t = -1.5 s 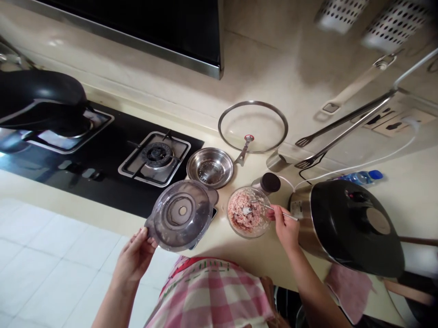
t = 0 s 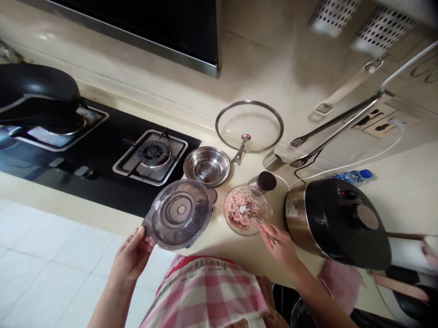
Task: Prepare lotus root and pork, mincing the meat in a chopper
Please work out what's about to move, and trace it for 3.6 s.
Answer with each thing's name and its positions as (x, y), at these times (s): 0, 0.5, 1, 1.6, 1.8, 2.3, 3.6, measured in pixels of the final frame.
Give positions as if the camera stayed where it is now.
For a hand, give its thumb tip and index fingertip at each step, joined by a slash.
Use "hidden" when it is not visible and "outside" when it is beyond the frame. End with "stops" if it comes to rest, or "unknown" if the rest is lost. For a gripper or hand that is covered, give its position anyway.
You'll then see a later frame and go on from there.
metal spoon: (264, 230) (266, 226) (258, 202) (249, 216) (258, 219) (258, 215) (275, 215)
right hand: (262, 228)/(256, 226) (265, 227)/(258, 224) (258, 203)/(251, 200) (249, 215)/(241, 215) (260, 222)/(252, 222) (263, 204)/(263, 212) (268, 215)/(266, 222)

